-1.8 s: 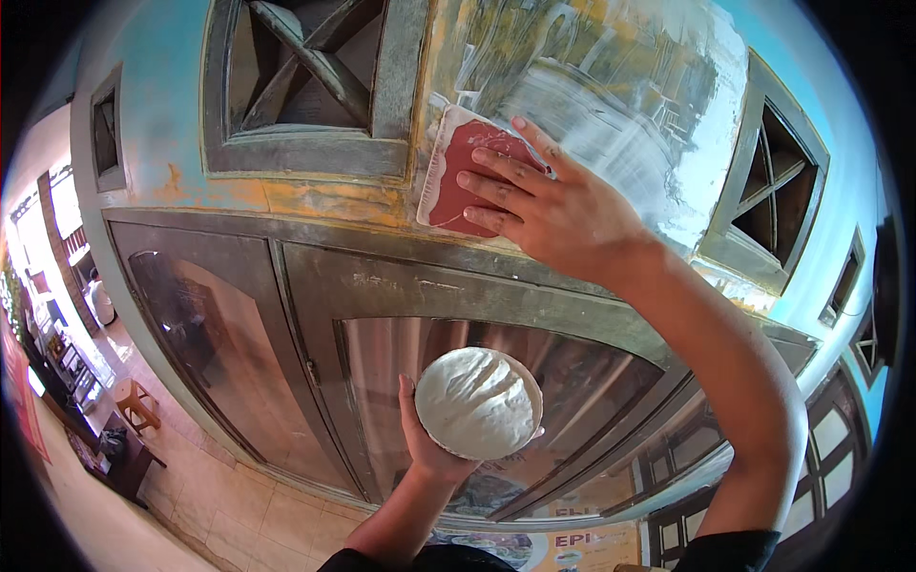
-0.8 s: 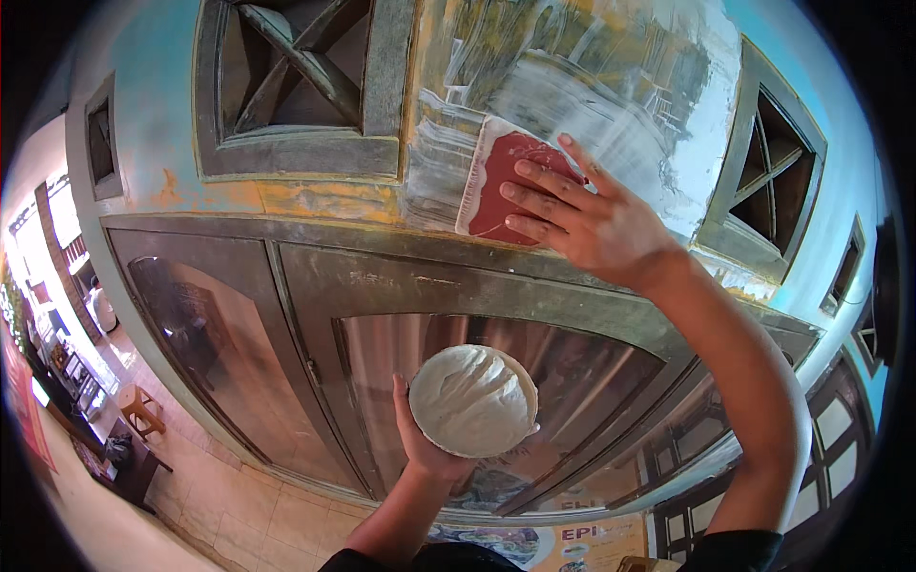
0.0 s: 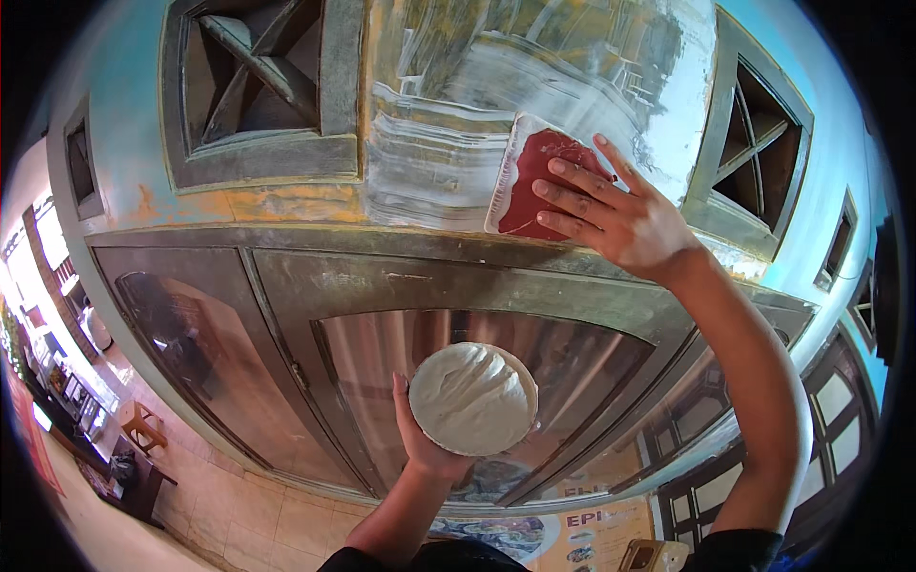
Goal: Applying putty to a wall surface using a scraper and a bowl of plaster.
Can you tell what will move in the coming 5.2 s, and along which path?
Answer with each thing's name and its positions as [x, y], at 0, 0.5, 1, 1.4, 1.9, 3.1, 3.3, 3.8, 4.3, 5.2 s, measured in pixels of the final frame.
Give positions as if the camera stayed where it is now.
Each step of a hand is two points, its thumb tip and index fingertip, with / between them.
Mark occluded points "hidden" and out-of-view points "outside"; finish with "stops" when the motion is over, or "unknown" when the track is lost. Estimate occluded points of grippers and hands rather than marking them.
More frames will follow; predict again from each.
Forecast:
red plastic putty scraper: [547, 180] [585, 190] [614, 199] [638, 205] [651, 211] [748, 172] [720, 109] outside outside outside
round bowl of white plaster: [474, 399] [487, 400] [505, 396] [514, 391] [528, 388] [501, 389] [487, 389] [464, 389] [427, 391] [425, 385]
left hand: [395, 379]/[463, 354] [407, 378]/[476, 355] [426, 371]/[496, 350] [433, 362]/[500, 343] [447, 357]/[515, 342] [421, 364]/[486, 345] [403, 368]/[471, 347] [376, 372]/[443, 345] [341, 381]/[408, 349] [345, 377]/[410, 346]
right hand: [580, 229]/[548, 210] [610, 239]/[582, 220] [639, 244]/[613, 225] [664, 248]/[639, 232] [673, 254]/[652, 237] [755, 220]/[751, 181] [748, 161]/[744, 112] outside outside outside

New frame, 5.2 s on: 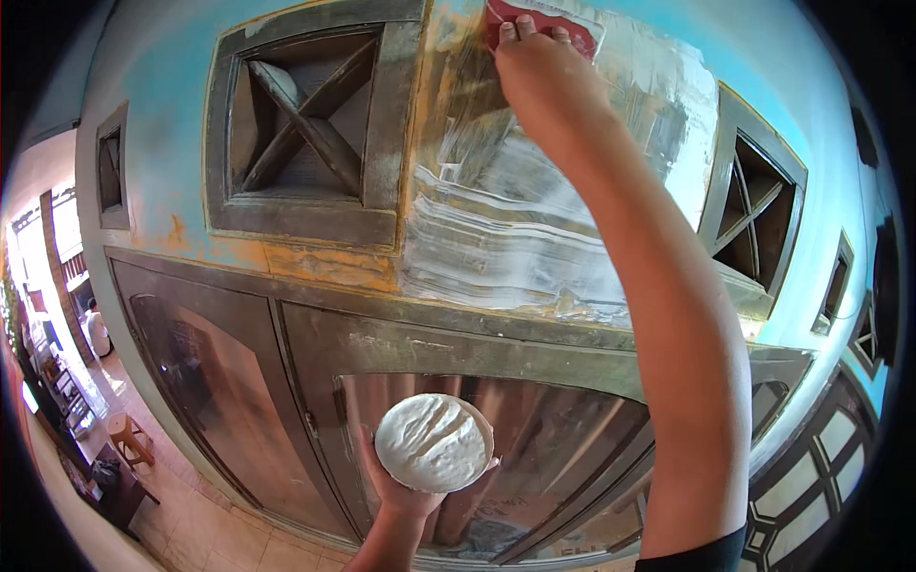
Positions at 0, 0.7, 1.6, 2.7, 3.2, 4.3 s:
red plastic putty scraper: [541, 31] [530, 69] [522, 105] [592, 128] [616, 175] [647, 209]
round bowl of white plaster: [435, 443] [445, 448] [462, 454] [469, 459] hidden [494, 462]
left hand: [359, 430]/[422, 407] [371, 432]/[433, 410] [388, 435]/[447, 415] [396, 440]/[463, 421] unknown
right hand: [529, 66]/[509, 28] [501, 108]/[494, 58] [497, 157]/[488, 102] [586, 174]/[572, 118] [634, 219]/[617, 155] [662, 266]/[653, 206]

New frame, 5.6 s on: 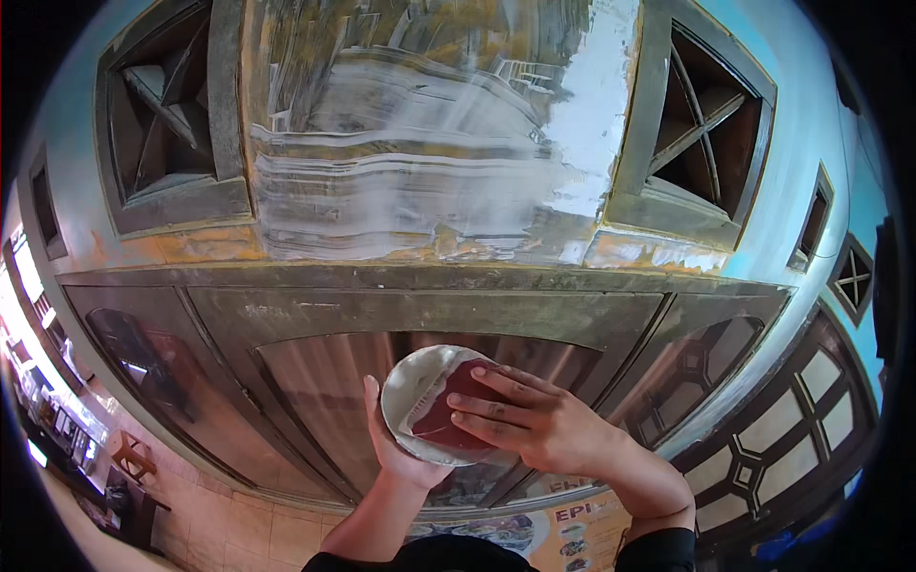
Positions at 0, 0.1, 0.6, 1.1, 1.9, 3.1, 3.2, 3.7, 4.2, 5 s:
red plastic putty scraper: [458, 408] [462, 403] [470, 399] [463, 397] [482, 402] [652, 240] [652, 238] [544, 138] [539, 40] [547, 59]
round bowl of white plaster: [442, 405] [443, 402] [449, 397] [440, 396] [448, 399] [459, 411] [459, 410] [433, 399] [420, 393] [423, 389]
left hand: [366, 380]/[442, 355] [369, 377]/[446, 354] [375, 370]/[452, 346] [361, 371]/[436, 344] [366, 375]/[446, 347] [377, 390]/[449, 362] [378, 387]/[448, 360] [352, 375]/[419, 347] [337, 372]/[395, 339] [344, 367]/[404, 341]
right hand: [504, 441]/[463, 416] [506, 440]/[466, 414] [517, 429]/[468, 406] [513, 432]/[465, 410] [543, 424]/[492, 404] [650, 305]/[659, 255] [654, 287]/[657, 242] [587, 197]/[571, 137] [544, 95]/[541, 41] [560, 119]/[518, 45]

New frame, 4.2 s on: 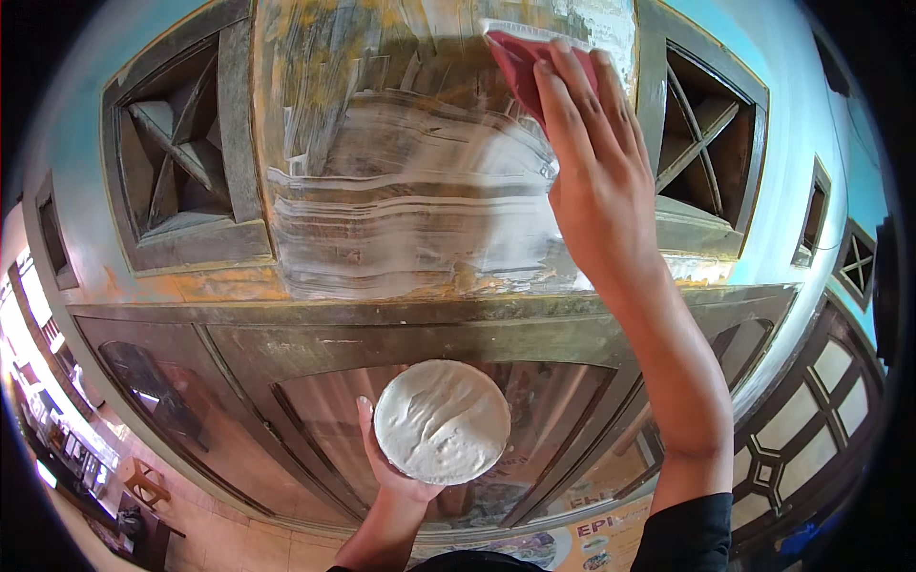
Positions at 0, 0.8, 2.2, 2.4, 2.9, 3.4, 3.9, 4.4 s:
red plastic putty scraper: [544, 74] [552, 92] [537, 126] [541, 157] [550, 114] [567, 90] [555, 201] [553, 91]
right hand: [551, 130]/[546, 76] [567, 150]/[523, 79] [528, 194]/[515, 125] [531, 220]/[518, 152] [540, 183]/[528, 112] [579, 156]/[564, 74] [546, 260]/[539, 192] [548, 153]/[525, 80]

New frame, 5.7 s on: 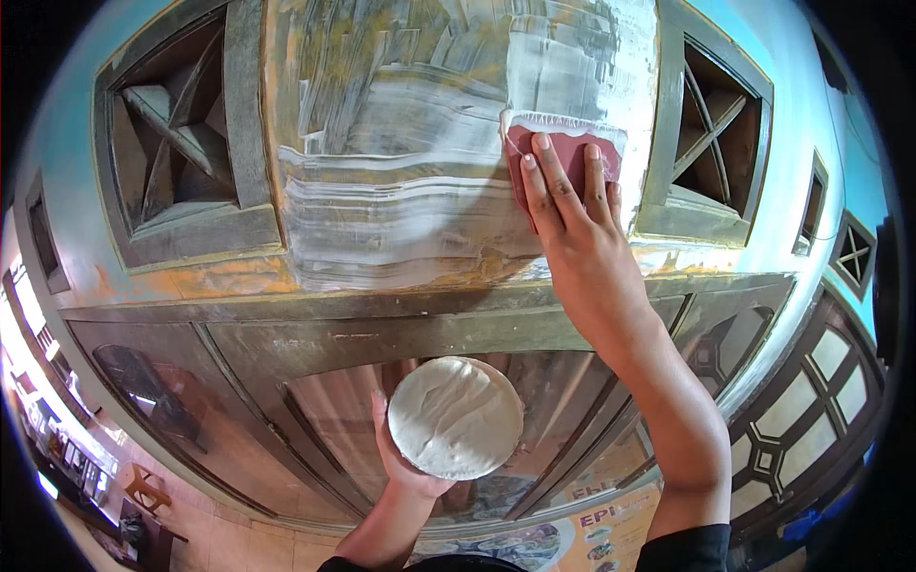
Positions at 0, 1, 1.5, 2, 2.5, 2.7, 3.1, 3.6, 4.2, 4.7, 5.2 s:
red plastic putty scraper: [561, 166] [553, 271] [601, 238] [540, 59] [526, 107] [515, 146] [501, 220] [504, 253] [485, 33] [466, 105] [442, 203]
round bowl of white plaster: [457, 418] [462, 435] [448, 441] [435, 447] [422, 447] [427, 448] [432, 452] [425, 455] [417, 446] [424, 447] [436, 452]
left hand: [378, 397]/[436, 368] [381, 410]/[446, 389] unknown
right hand: [565, 228]/[531, 156] [534, 324]/[521, 267] [616, 297]/[611, 222] [544, 114]/[519, 34] [516, 171]/[487, 98] [518, 209]/[470, 132] [478, 281]/[463, 215] [526, 315]/[509, 228] [488, 82]/[459, 11] [442, 168]/[430, 97] [419, 260]/[407, 196]

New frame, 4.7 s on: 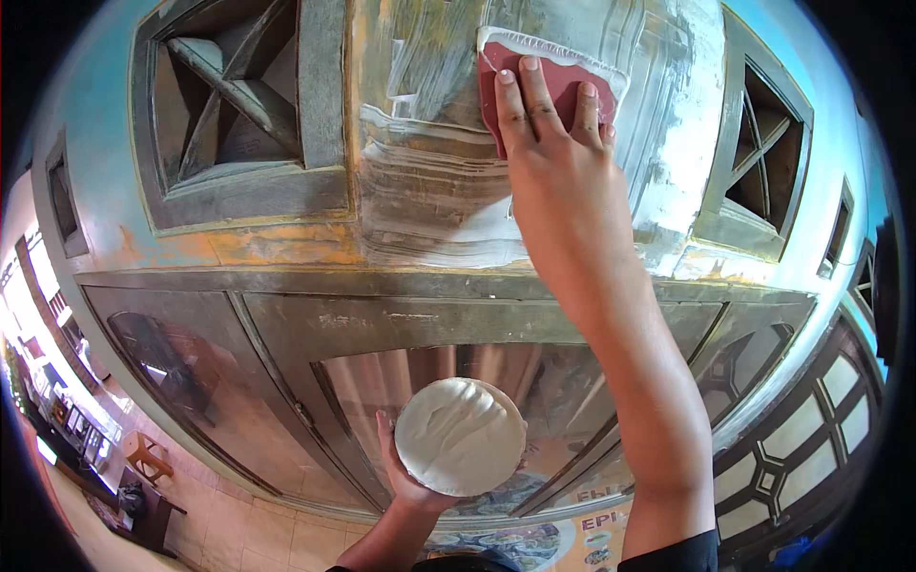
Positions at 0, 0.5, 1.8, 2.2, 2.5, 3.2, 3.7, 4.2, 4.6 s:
red plastic putty scraper: [548, 92] [516, 185] [654, 230] outside outside outside outside [441, 5] outside
round bowl of white plaster: [461, 436] [471, 442] [466, 454] [460, 450] [457, 451] [441, 447] [446, 444] [452, 452] [452, 461]
left hand: [374, 418]/[445, 391] [382, 429]/[443, 398] [381, 435]/[450, 409] [369, 436]/[443, 408] [370, 431]/[452, 405] [358, 433]/[428, 404] [361, 431]/[431, 402] [371, 432]/[449, 408] [370, 441]/[448, 415]
right hand: [517, 151]/[513, 78] [486, 242]/[481, 175] [683, 291]/[681, 218] [684, 38]/outside outside outside [400, 15]/outside [405, 95]/outside [448, 43]/outside

